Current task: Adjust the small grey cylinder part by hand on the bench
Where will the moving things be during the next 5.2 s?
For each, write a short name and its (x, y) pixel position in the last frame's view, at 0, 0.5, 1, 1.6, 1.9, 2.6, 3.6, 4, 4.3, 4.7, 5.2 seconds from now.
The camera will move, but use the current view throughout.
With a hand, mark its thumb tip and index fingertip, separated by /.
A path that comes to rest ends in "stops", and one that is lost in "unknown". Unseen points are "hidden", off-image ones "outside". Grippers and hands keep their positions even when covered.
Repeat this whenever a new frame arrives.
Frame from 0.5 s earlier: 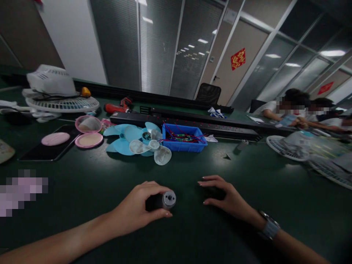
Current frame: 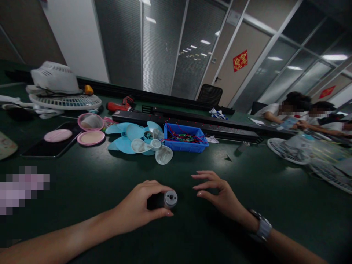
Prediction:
left hand: (172, 215)/(176, 195) (172, 217)/(173, 201) (172, 216)/(174, 199) (172, 216)/(175, 195) (171, 216)/(173, 199) (172, 215)/(175, 197) (172, 216)/(176, 198) (172, 217)/(172, 199) (172, 214)/(170, 188) (174, 198)/(179, 196) (173, 197)/(180, 194)
right hand: (197, 194)/(193, 189) (170, 203)/(166, 196) (169, 205)/(171, 198) (165, 204)/(171, 200) (167, 201)/(168, 199) (180, 189)/(178, 186) (179, 198)/(177, 194) (168, 203)/(164, 195) (166, 216)/(166, 183) (165, 219)/(165, 197) (166, 218)/(167, 198)

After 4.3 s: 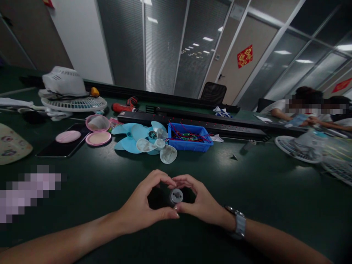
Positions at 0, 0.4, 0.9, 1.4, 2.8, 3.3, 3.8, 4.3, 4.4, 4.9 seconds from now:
left hand: (177, 212)/(175, 186) (180, 196)/(184, 195) (179, 196)/(185, 193) (154, 185)/(161, 180) (178, 197)/(177, 181) (182, 201)/(177, 177) (180, 198)/(180, 183) (181, 197)/(179, 186) (183, 198)/(178, 177) (182, 198)/(180, 177)
right hand: (172, 214)/(171, 182) (171, 217)/(170, 195) (172, 216)/(172, 197) (172, 217)/(169, 193) (172, 217)/(172, 196) (171, 217)/(171, 195) (171, 217)/(172, 197) (171, 217)/(174, 199) (171, 217)/(176, 200) (171, 216)/(173, 197)

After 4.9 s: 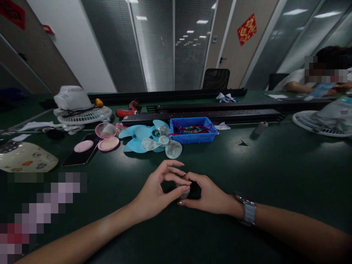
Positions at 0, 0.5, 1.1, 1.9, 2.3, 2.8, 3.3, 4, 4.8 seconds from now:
left hand: (187, 188)/(184, 169) (157, 181)/(153, 167) (157, 186)/(155, 169) (186, 186)/(184, 163) (184, 186)/(182, 161) (186, 187)/(182, 161) (187, 187)/(183, 163) (185, 184)/(185, 169) (162, 188)/(162, 174)

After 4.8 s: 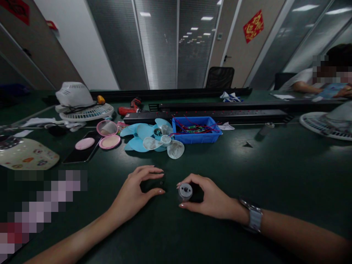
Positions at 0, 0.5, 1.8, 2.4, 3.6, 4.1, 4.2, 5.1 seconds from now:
left hand: (163, 189)/(164, 175) (165, 181)/(170, 177) (187, 193)/(189, 186) (188, 195)/(196, 189) (188, 193)/(193, 187) (186, 193)/(184, 189) (185, 193)/(182, 182) (186, 205)/(188, 174)
right hand: (182, 210)/(180, 189) (182, 210)/(180, 189) (182, 210)/(183, 192) (182, 210)/(182, 192) (182, 209)/(181, 191) (184, 204)/(181, 186) (186, 203)/(183, 183) (183, 195)/(186, 191)

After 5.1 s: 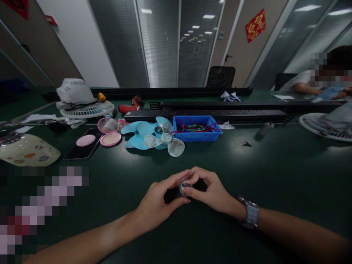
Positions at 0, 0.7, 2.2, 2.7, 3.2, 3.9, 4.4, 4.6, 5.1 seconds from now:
left hand: (187, 201)/(189, 171) (188, 202)/(194, 184) (188, 201)/(193, 178) (187, 201)/(193, 178) (188, 202)/(192, 178) (188, 202)/(193, 179) (188, 202)/(193, 184) (189, 201)/(193, 189) (188, 202)/(192, 178)
right hand: (184, 191)/(187, 188) (184, 192)/(179, 188) (196, 182)/(196, 180) (214, 188)/(206, 175) (203, 187)/(200, 179) (188, 192)/(186, 185) (187, 195)/(185, 185) (184, 198)/(181, 186) (185, 196)/(188, 185)

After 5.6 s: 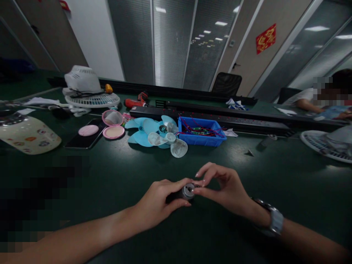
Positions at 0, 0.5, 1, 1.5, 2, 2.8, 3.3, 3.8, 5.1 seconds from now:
left hand: (190, 205)/(196, 181) (188, 203)/(195, 180) (122, 170)/(114, 148) (148, 192)/(158, 176) (186, 205)/(190, 182) (185, 202)/(191, 185) stops
right hand: (195, 192)/(204, 187) (211, 197)/(212, 192) (209, 195)/(212, 193) (210, 195)/(213, 191) (190, 186)/(192, 185) (189, 193)/(192, 191) (191, 194)/(194, 189) (189, 194)/(193, 186) (193, 198)/(185, 194)

